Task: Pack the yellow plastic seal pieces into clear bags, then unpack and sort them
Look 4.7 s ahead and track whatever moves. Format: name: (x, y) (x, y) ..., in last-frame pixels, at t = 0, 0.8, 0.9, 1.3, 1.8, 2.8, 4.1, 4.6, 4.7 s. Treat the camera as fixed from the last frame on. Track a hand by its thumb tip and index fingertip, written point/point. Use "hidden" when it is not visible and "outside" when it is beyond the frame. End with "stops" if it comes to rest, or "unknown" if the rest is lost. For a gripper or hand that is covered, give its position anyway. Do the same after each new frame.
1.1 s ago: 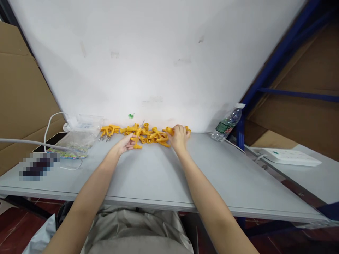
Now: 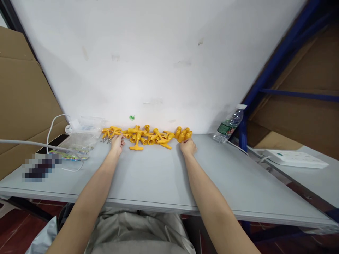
yellow T-handle corkscrew: (120, 138) (108, 130) (109, 130) (112, 131) (112, 131) (113, 131) hidden hidden hidden
yellow T-handle corkscrew: (137, 147) (137, 147) (137, 147) (137, 147) (137, 147) (137, 148) (137, 142) (135, 140) (132, 138)
yellow plastic corkscrew sleeve: (138, 136) (138, 136) (138, 136) (138, 136) (138, 136) (138, 136) (150, 140) (155, 138) (165, 135)
left hand: (124, 133)/(122, 134) (119, 132)/(114, 125) unknown
right hand: (184, 142)/(183, 141) (183, 142)/(185, 141) (183, 143)/(184, 141) (182, 143)/(183, 142) (181, 143)/(182, 142) (183, 140)/(182, 140) (154, 139)/(151, 138) (160, 137)/(157, 135) (165, 135)/(164, 132)

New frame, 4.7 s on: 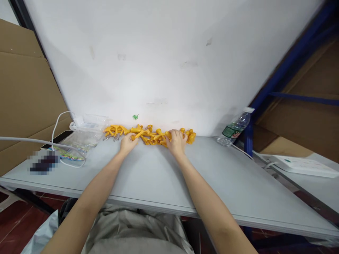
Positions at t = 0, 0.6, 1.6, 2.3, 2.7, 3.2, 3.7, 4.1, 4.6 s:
yellow T-handle corkscrew: (135, 137) (122, 133) (117, 126) (116, 128) hidden hidden hidden hidden hidden
yellow plastic corkscrew sleeve: (168, 135) (197, 142) stops
yellow T-handle corkscrew: hidden hidden hidden hidden (136, 136) (144, 140) (140, 136) stops
yellow plastic corkscrew sleeve: hidden hidden hidden hidden (145, 140) (142, 133) (150, 137) stops
left hand: (136, 139)/(136, 137) (127, 136)/(125, 130) (119, 133)/(122, 128) (125, 131)/(125, 127) (138, 139)/(141, 135) (147, 138)/(149, 137) (142, 140)/(145, 139) (137, 139)/(139, 133) (136, 139)/(138, 133)
right hand: (168, 136)/(167, 133) (194, 142)/(197, 141) (194, 145)/(194, 144) (164, 140)/(164, 138) (160, 144)/(162, 142) (147, 147)/(143, 144) (152, 140)/(153, 133) (152, 141)/(153, 136) (154, 141)/(151, 136)

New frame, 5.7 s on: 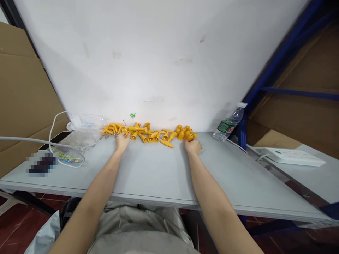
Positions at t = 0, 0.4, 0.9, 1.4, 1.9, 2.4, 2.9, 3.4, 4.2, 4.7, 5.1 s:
yellow T-handle corkscrew: (124, 131) (123, 130) (115, 124) (115, 127) (114, 127) hidden hidden hidden hidden hidden hidden
yellow T-handle corkscrew: hidden hidden hidden hidden hidden (125, 130) (132, 123) (138, 123) (137, 132) (139, 135) (139, 136)
yellow plastic corkscrew sleeve: hidden hidden hidden hidden hidden hidden hidden (142, 136) (148, 134) (150, 139) (151, 138)
left hand: (129, 134)/(129, 137) (130, 132)/(124, 126) (120, 128)/(118, 122) (122, 133)/(121, 127) (126, 133)/(128, 127) (126, 133)/(126, 130) (131, 128)/(130, 122) (141, 128)/(139, 130) (139, 135)/(143, 129) (138, 137)/(142, 131) (139, 138)/(141, 132)
right hand: (186, 140)/(190, 139) (185, 138)/(193, 137) (181, 133)/(183, 129) (177, 134)/(177, 130) (175, 135)/(174, 132) (175, 135)/(174, 132) (175, 135)/(173, 132) (148, 139)/(147, 137) (152, 138)/(150, 133) (148, 141)/(149, 140) (151, 139)/(150, 136)

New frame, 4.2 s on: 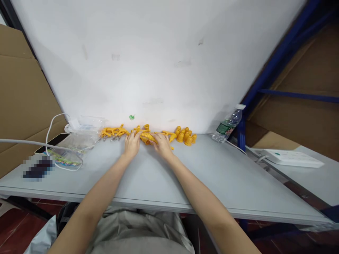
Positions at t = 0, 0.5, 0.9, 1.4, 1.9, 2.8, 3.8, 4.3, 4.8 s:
yellow T-handle corkscrew: (137, 134) (138, 138) (138, 138) (139, 139) (140, 140) (134, 135) (128, 137) (124, 131) (120, 127)
yellow plastic corkscrew sleeve: (148, 136) (149, 142) (150, 140) (150, 140) (150, 140) (203, 136) (195, 140) stops
left hand: (138, 138)/(143, 131) (137, 139)/(141, 133) (138, 140)/(141, 135) (138, 141)/(141, 136) (138, 142)/(141, 138) (136, 139)/(136, 141) (132, 137)/(133, 134) (129, 133)/(125, 128) (121, 133)/(124, 128)
right hand: (152, 140)/(149, 135) (148, 143)/(148, 142) (150, 142)/(149, 139) (150, 142)/(148, 138) (151, 142)/(149, 139) (201, 134)/(205, 133) (197, 137)/(194, 138) (197, 132)/(193, 135) (205, 132)/(198, 130)

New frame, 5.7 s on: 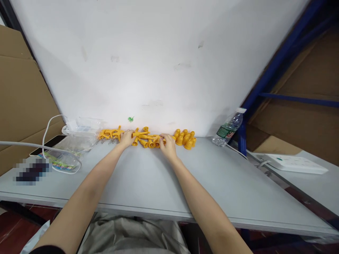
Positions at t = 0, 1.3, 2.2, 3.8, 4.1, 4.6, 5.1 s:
yellow T-handle corkscrew: (133, 134) (135, 138) (135, 139) (137, 142) (138, 143) (131, 138) (119, 135)
yellow plastic corkscrew sleeve: (144, 134) (146, 140) (146, 139) (148, 142) (148, 142) (177, 134) (184, 141)
left hand: (135, 137)/(136, 133) (138, 141)/(144, 137) (136, 141)/(138, 136) (139, 145)/(140, 141) (138, 145)/(140, 141) (131, 140)/(131, 138) (124, 136)/(124, 134)
right hand: (161, 139)/(158, 137) (143, 142)/(144, 139) (150, 142)/(148, 139) (151, 143)/(148, 140) (151, 143)/(147, 139) (174, 136)/(176, 135) (181, 144)/(185, 141)

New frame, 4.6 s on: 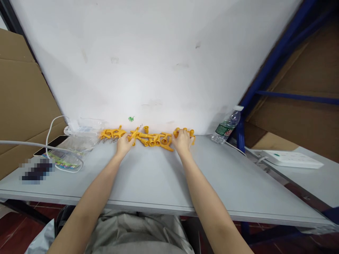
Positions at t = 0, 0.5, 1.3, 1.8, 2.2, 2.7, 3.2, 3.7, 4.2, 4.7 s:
yellow T-handle corkscrew: (132, 137) (120, 135) (114, 133) (110, 133) stops
yellow plastic corkscrew sleeve: (176, 133) (184, 140) stops
yellow corkscrew with sleeve: hidden hidden hidden hidden hidden hidden (125, 135) (126, 131) (145, 130) (150, 127)
left hand: (132, 139)/(132, 137) (125, 135)/(125, 133) (123, 138)/(119, 129) (116, 132)/(116, 129) (116, 135)/(115, 132) (117, 135)/(117, 135) (129, 136)/(128, 135) (129, 132)/(128, 129) (141, 133)/(144, 125) (144, 144)/(151, 134)
right hand: (174, 134)/(175, 133) (181, 142)/(185, 140) (167, 139)/(167, 136) (165, 140)/(165, 137) (165, 140)/(166, 137) (165, 141)/(165, 138) (164, 141)/(164, 140) (164, 141)/(163, 140) (149, 134)/(142, 135) (150, 131)/(146, 136)

